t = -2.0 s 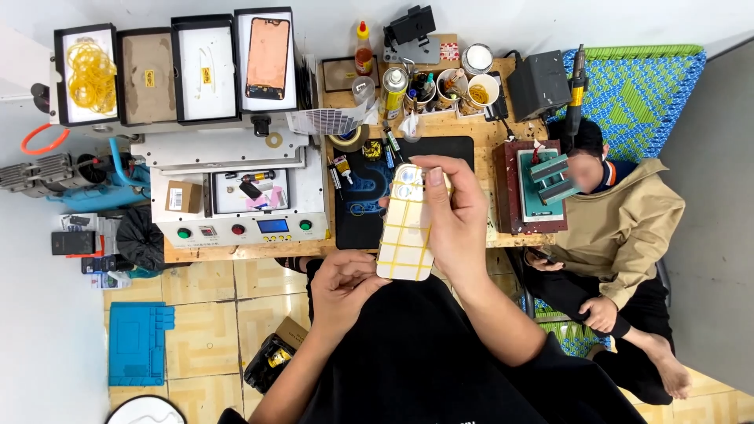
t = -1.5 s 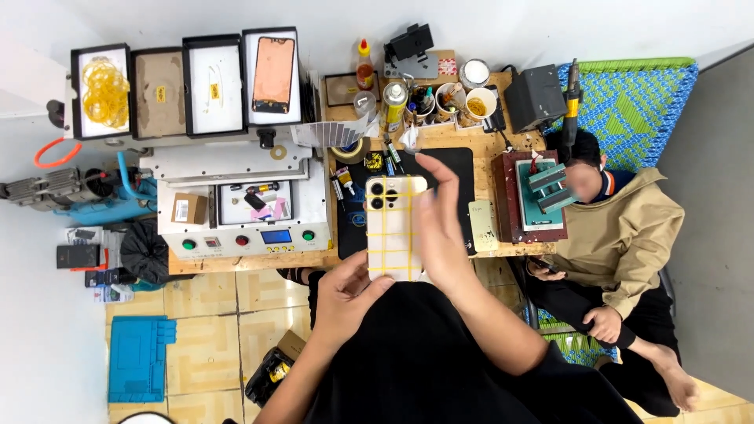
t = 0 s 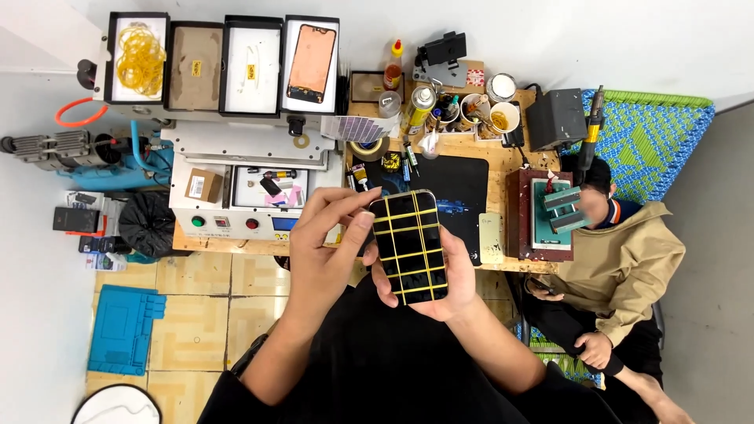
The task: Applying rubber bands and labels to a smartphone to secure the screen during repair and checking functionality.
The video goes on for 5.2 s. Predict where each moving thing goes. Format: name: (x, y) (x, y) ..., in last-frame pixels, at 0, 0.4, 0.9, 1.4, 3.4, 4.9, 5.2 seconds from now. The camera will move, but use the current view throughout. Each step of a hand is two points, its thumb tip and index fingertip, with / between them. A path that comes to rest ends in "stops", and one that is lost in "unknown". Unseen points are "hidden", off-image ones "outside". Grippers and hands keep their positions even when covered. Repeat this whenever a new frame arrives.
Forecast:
smartphone wrapped in yellow rubber bands: (410, 247) (400, 261) (389, 269) (327, 261) outside outside outside
left hand: (369, 212)/(374, 189) (396, 220)/(394, 203) (388, 218)/(388, 214) (273, 285)/(269, 265) outside outside outside
right hand: (443, 225)/(386, 228) (430, 240)/(376, 244) (413, 245)/(359, 250) (347, 241)/(312, 251) outside outside outside

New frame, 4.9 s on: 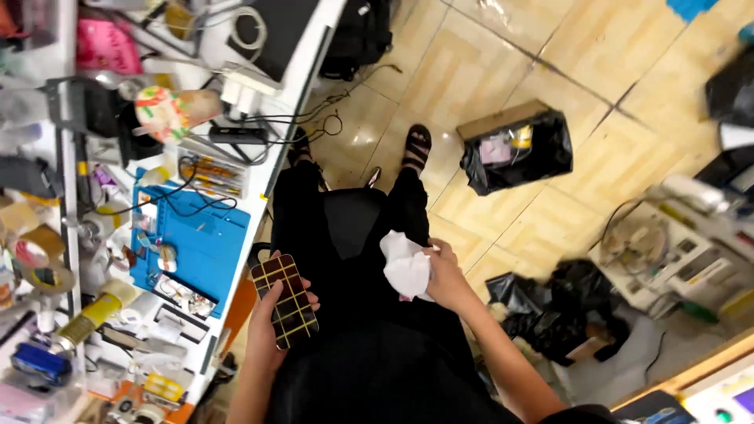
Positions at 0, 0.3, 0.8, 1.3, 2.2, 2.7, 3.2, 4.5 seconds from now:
smartphone wrapped in yellow rubber bands: (285, 300) (337, 239) (305, 230) (276, 271) (217, 276) (224, 264) (212, 286) (212, 286)
crumpled white sheet: (406, 265) (484, 181) hidden hidden hidden hidden hidden hidden
printed paper receipt: (167, 329) (167, 329) (167, 329) (167, 329) (167, 329) (164, 374) (156, 335) (143, 334)
left hand: (281, 278)/(288, 257) (339, 230)/(336, 212) (310, 223)/(309, 212) (261, 265)/(272, 241) (168, 320)/(144, 326) (156, 365)/(154, 365) (143, 373)/(145, 364) (108, 355)/(99, 352)
right hand: (414, 275)/(417, 255) (468, 183)/(484, 173) (284, 153)/(290, 138) (280, 173)/(281, 156) (222, 272)/(209, 251) (211, 254)/(197, 241) (115, 297)/(97, 294) (192, 299)/(183, 298)

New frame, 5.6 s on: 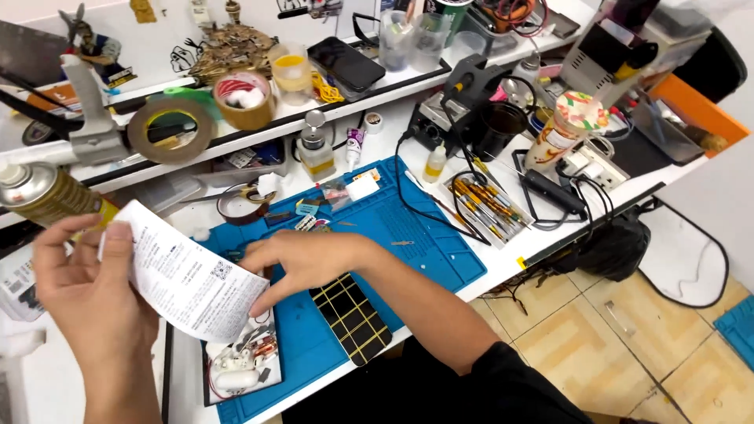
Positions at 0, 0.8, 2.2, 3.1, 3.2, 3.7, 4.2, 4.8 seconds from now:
printed paper receipt: (188, 273) (226, 215) (237, 240) (220, 229) (231, 238) (363, 307) (383, 306) (368, 321)
left hand: (119, 226)/(91, 226) (244, 239)/(242, 230) (227, 242)/(233, 221) (221, 228)/(205, 218) (225, 237)/(213, 231) (335, 301)/(328, 294) (345, 305)/(338, 304) (344, 307)/(338, 309)
right hand: (256, 309)/(221, 290) (243, 221)/(243, 194) (247, 222)/(238, 222) (235, 235)/(226, 215) (247, 239)/(239, 225) (384, 320)/(373, 306) (403, 323)/(392, 308) (397, 336)/(375, 322)

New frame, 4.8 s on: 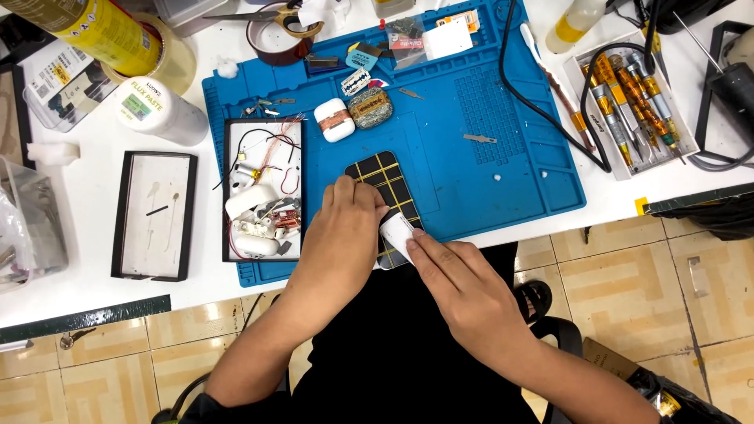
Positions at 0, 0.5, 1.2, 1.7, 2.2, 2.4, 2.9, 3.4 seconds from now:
smartphone wrapped in yellow rubber bands: (386, 210) (386, 210) (386, 210) (386, 210) (386, 210) (386, 210) (386, 210) (405, 257)
printed paper receipt: (403, 237) (447, 227) (428, 173) (402, 189) (404, 191) (400, 194) (376, 211) (435, 257)
left hand: (381, 207)/(374, 206) (383, 193)/(384, 186) (386, 187)/(379, 183) (388, 189)/(381, 184) (367, 198)/(365, 194) (370, 198)/(363, 194) (352, 179)/(362, 160) (334, 229)/(339, 193)
right hand: (432, 262)/(411, 242) (460, 235)/(463, 209) (440, 167)/(431, 152) (415, 184)/(406, 170) (422, 187)/(419, 173) (414, 187)/(414, 174) (348, 240)/(394, 161) (436, 285)/(390, 227)

